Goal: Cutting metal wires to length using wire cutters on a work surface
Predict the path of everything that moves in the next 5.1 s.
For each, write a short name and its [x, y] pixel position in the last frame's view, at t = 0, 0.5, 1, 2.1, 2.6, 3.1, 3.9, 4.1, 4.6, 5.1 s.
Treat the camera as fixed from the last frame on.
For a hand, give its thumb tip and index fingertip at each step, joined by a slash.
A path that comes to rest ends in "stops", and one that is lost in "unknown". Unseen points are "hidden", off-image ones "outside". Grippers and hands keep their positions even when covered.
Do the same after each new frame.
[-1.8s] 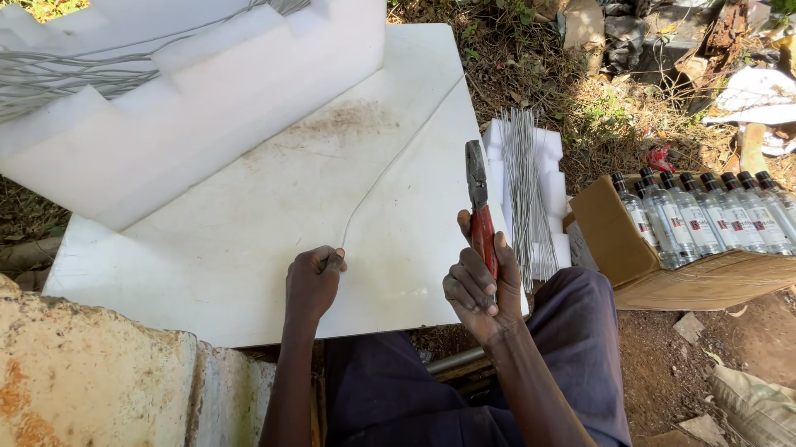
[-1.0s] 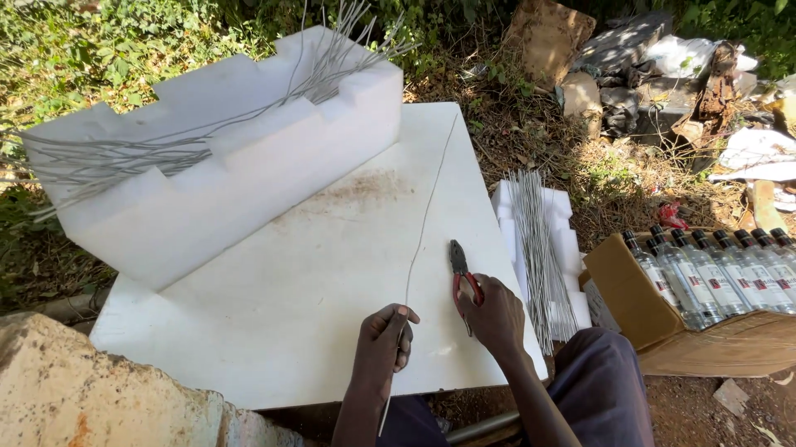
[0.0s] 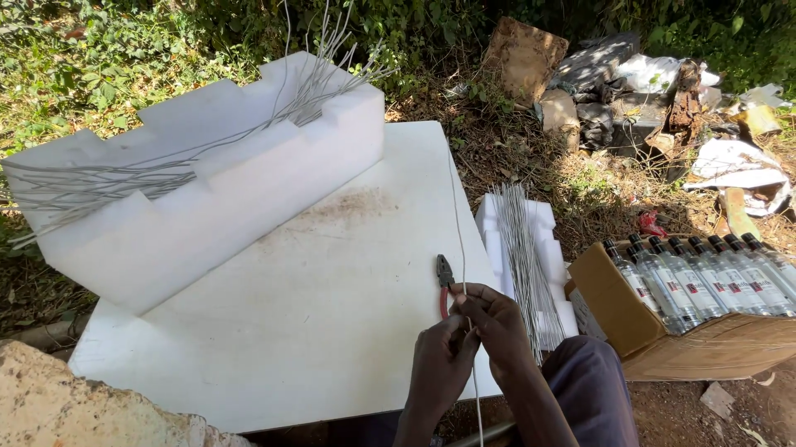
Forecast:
red-handled pliers: [446, 284] [446, 284] [446, 284] [473, 305] [490, 305] [484, 273] [493, 274] [501, 268] [496, 267] [473, 270]
long thin metal wire: [465, 286] [355, 231] [323, 338] [343, 310] [294, 325] [288, 324] [285, 324] [291, 326] [318, 327] [313, 323]
left hand: [478, 329]/[467, 348] [439, 319]/[443, 326] [371, 307]/[374, 310] [357, 306]/[359, 308] [361, 317]/[364, 319] [353, 315]/[355, 322] [354, 314]/[355, 318] [357, 315]/[358, 318] [356, 311]/[361, 313] [360, 296]/[362, 301]
right hand: [456, 299]/[450, 292] [473, 295]/[459, 286] [421, 294]/[415, 287] [485, 336]/[493, 318] [503, 320]/[498, 321] [494, 297]/[493, 263] [502, 296]/[502, 265] [509, 292]/[511, 256] [502, 288]/[505, 255] [484, 295]/[484, 261]

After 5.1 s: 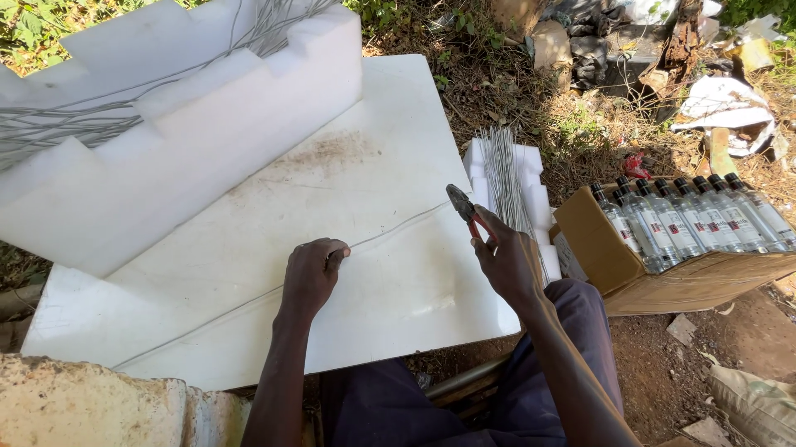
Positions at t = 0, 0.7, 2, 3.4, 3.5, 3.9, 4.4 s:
red-handled pliers: [470, 216] [462, 212] [437, 246] [420, 253] [419, 251] [411, 253] [410, 240]
long thin metal wire: [296, 278] [299, 278] [305, 274] [317, 276] stops
left hand: [345, 248]/[348, 253] [345, 250]/[346, 255] [349, 251]/[349, 256] [369, 252]/[371, 253] stops
right hand: [477, 242]/[477, 207] [468, 237]/[467, 204] [448, 269]/[439, 235] [430, 281]/[424, 244] [429, 278]/[422, 242] [425, 278]/[416, 244] [422, 267]/[414, 229]

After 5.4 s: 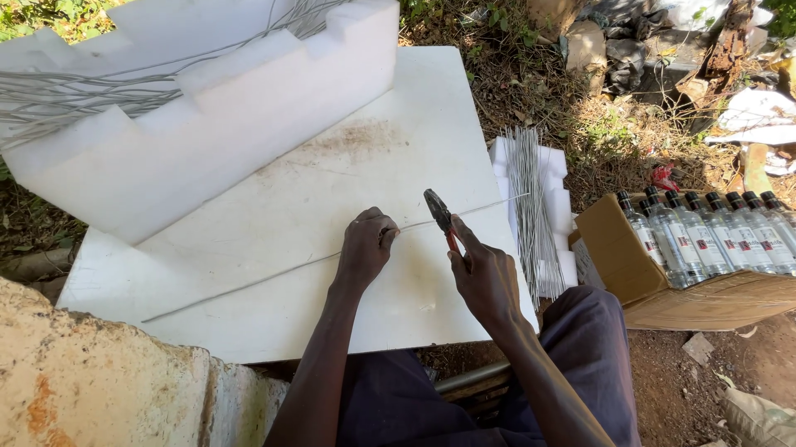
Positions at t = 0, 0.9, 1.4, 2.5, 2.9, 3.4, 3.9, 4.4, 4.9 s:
red-handled pliers: [448, 228] [446, 224] [443, 222] [456, 237] [464, 224] [465, 225] [468, 254] [449, 230] [461, 243]
left hand: [397, 231]/[396, 236] [398, 227]/[395, 236] [398, 226]/[395, 235] [375, 240]/[377, 240] [373, 239]/[375, 240] [374, 240]/[375, 240] [378, 241]/[379, 241] [378, 244]/[379, 246] [379, 239]/[379, 238]
right hand: [455, 256]/[454, 219] [455, 251]/[452, 215] [452, 250]/[448, 214] [461, 261]/[461, 227] [466, 249]/[472, 216] [468, 251]/[471, 217] [471, 280]/[477, 247] [455, 259]/[457, 223] [464, 271]/[472, 240]

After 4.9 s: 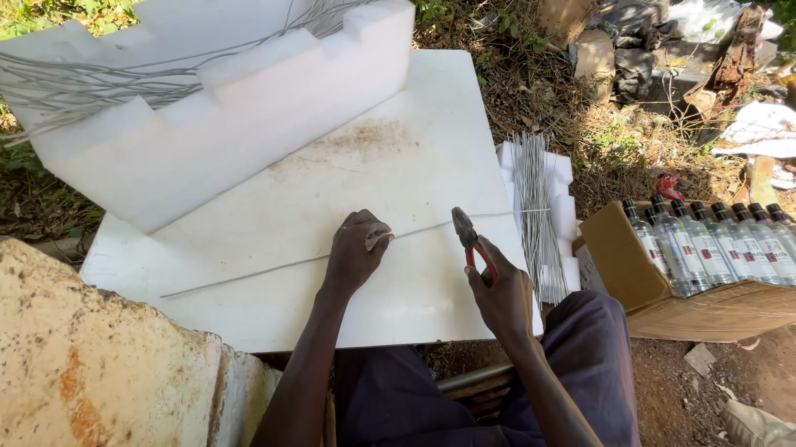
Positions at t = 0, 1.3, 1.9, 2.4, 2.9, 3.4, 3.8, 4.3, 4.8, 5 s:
red-handled pliers: [470, 243] [472, 265] [481, 265] [484, 264] [483, 263] [481, 263] [471, 252] [486, 261] [498, 273] [498, 274]
long thin metal wire: [357, 247] [364, 253] [421, 243] [417, 242] [416, 243] [407, 245] [405, 245] [402, 246] [393, 248] [387, 249]
left hand: [389, 237]/[389, 236] [373, 251]/[377, 250] [432, 239]/[432, 242] [432, 238]/[430, 241] [432, 240]/[431, 241] [419, 241]/[419, 243] [418, 240]/[416, 245] [415, 241]/[413, 244] [420, 244]/[419, 240] [442, 241]/[441, 240]
right hand: [472, 271]/[481, 241] [472, 295]/[483, 264] [479, 292]/[490, 263] [481, 291]/[493, 263] [480, 290]/[491, 262] [480, 290]/[492, 262] [471, 281]/[480, 249] [489, 289]/[497, 259] [496, 301]/[508, 273] [497, 300]/[508, 273]

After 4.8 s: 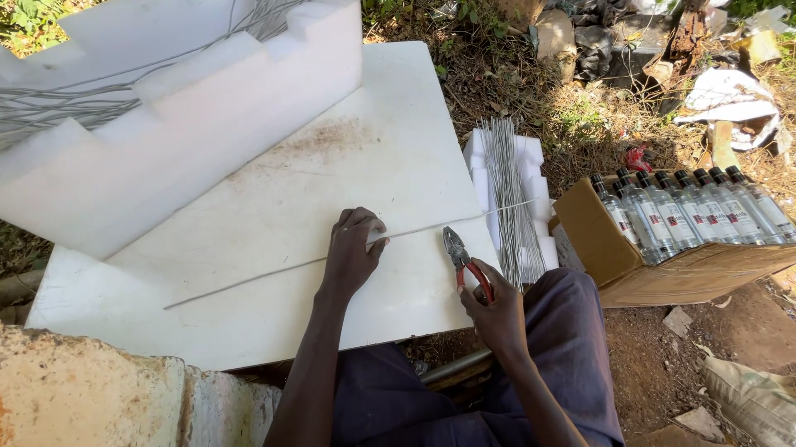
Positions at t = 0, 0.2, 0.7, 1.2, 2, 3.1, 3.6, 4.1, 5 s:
red-handled pliers: [463, 261] [463, 261] [463, 261] [464, 223] [463, 218] [475, 254] [472, 255] [444, 233] [452, 246]
long thin metal wire: [357, 247] [352, 248] [339, 250] [338, 250] [339, 253] [341, 242] [342, 242] stops
left hand: [384, 240]/[383, 236] [406, 234]/[405, 234] [389, 234]/[388, 237] [389, 233]/[388, 237] [389, 233]/[388, 236] [391, 225]/[391, 226] [392, 225]/[391, 229] [392, 225]/[389, 231] [340, 261]/[336, 237]
right hand: [463, 288]/[472, 260] [464, 287]/[473, 260] [464, 289]/[473, 259] [470, 252]/[469, 222] [466, 247]/[467, 215] [473, 280]/[487, 254] [470, 282]/[483, 253] [451, 260]/[449, 229] [455, 274]/[460, 243]

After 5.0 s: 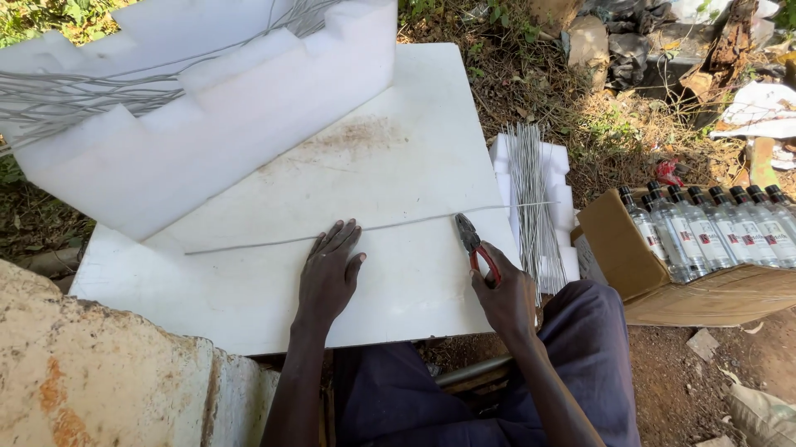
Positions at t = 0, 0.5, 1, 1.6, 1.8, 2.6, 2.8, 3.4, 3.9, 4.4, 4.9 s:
red-handled pliers: [474, 246] [427, 226] [436, 230] [465, 254] [471, 251] [479, 214] [474, 222] [476, 258] [480, 258] [482, 254] [510, 240]
left hand: [363, 253]/[360, 230] [364, 251]/[360, 227] [365, 252]/[359, 227] [422, 254]/[418, 224] [423, 249]/[417, 221] [423, 247]/[416, 220] [424, 247]/[417, 219] [412, 248]/[405, 219] [444, 250]/[426, 215] stops
right hand: [476, 274]/[483, 243] [434, 256]/[434, 223] [440, 258]/[442, 225] [466, 282]/[477, 253] [470, 278]/[483, 249] [480, 242]/[484, 211] [478, 246]/[479, 219] [478, 285]/[490, 259] [479, 283]/[493, 259] [482, 281]/[497, 259] [505, 267]/[522, 245]

